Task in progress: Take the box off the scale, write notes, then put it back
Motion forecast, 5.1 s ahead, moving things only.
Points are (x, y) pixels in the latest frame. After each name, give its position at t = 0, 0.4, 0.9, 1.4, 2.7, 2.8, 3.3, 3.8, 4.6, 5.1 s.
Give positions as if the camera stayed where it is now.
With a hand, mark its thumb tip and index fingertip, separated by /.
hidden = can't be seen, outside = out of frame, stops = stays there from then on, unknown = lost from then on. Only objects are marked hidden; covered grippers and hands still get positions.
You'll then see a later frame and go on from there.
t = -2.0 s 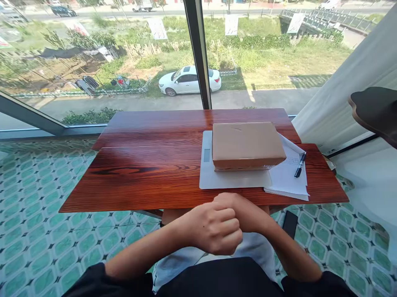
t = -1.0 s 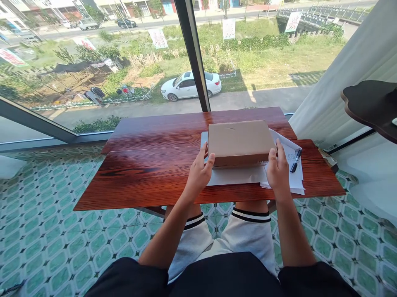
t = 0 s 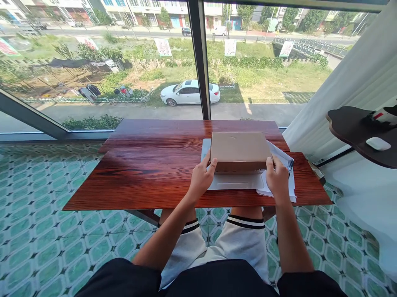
brown cardboard box: (240, 151) (236, 148) (213, 144) (177, 147) (158, 161) stops
left hand: (215, 159)/(213, 148) (210, 156)/(208, 145) (180, 153)/(181, 142) (136, 159)/(141, 149) (123, 171)/(122, 165) (124, 171)/(123, 166) (123, 171)/(123, 166) (123, 170)/(114, 153) (261, 194)/(277, 192) (290, 209)/(303, 205)
right hand: (270, 158)/(266, 153) (267, 155)/(263, 150) (244, 149)/(240, 144) (206, 150)/(203, 143) (181, 164)/(181, 155) (181, 165)/(181, 155) (182, 166)/(183, 155) (203, 160)/(203, 148) (278, 153)/(273, 152) (298, 166)/(292, 160)

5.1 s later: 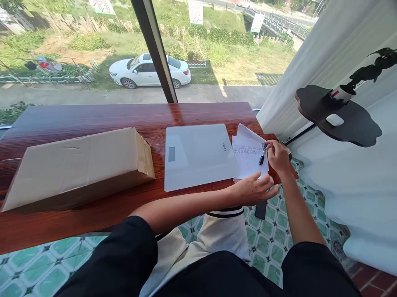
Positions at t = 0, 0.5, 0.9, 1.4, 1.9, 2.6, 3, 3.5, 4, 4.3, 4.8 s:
black and white pen: (263, 154) (262, 155) (265, 153) (273, 145) (277, 147) (282, 151) stops
left hand: (265, 193)/(277, 187) (272, 182)/(277, 181) (268, 184)/(272, 182) (264, 176)/(265, 180) (263, 173)/(264, 175) (265, 175)/(268, 166) stops
right hand: (271, 149)/(265, 144) (268, 149)/(264, 147) (274, 149)/(267, 148) (275, 145)/(277, 142) unknown

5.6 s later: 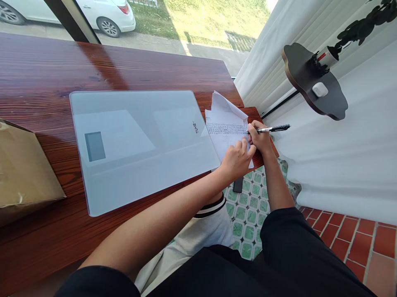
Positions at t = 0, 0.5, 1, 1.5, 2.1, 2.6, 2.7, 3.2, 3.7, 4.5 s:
black and white pen: (269, 130) (269, 129) (270, 129) (270, 129) (275, 130) (243, 121) (241, 122) (235, 124) (236, 125) (238, 126)
left hand: (246, 157)/(248, 150) (247, 156)/(248, 150) (249, 158)/(249, 150) (247, 156)/(249, 149) (247, 158)/(248, 150) (249, 160)/(251, 158) (248, 159)/(251, 159) (247, 174)/(252, 174) (121, 220)/(132, 221) unknown
right hand: (248, 124)/(251, 133) (248, 125)/(252, 134) (249, 124)/(252, 133) (249, 124)/(252, 133) (257, 118)/(256, 128) (249, 124)/(251, 118) (249, 124)/(250, 118) (247, 124)/(245, 123) (248, 125)/(245, 123) (250, 122)/(250, 122)

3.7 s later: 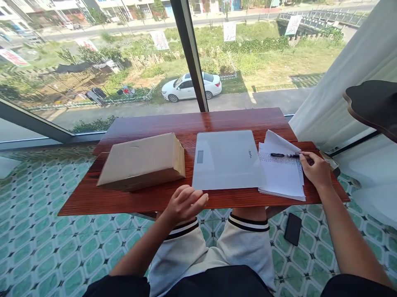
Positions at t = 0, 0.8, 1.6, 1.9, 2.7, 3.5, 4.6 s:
brown cardboard box: (144, 162) (144, 162) (141, 162) (141, 161) (141, 161) (145, 151) (216, 137)
left hand: (202, 197)/(207, 199) (87, 196)/(85, 191) (108, 179)/(108, 172) (110, 179)/(111, 171) (110, 180)/(110, 171) (112, 174)/(112, 162) (176, 152)/(185, 144)
right hand: (301, 157)/(299, 155) (304, 154)/(304, 154) (167, 174)/(180, 155) (168, 170)/(178, 156) (171, 168)/(173, 156) (177, 160)/(181, 148) (264, 142)/(264, 161)

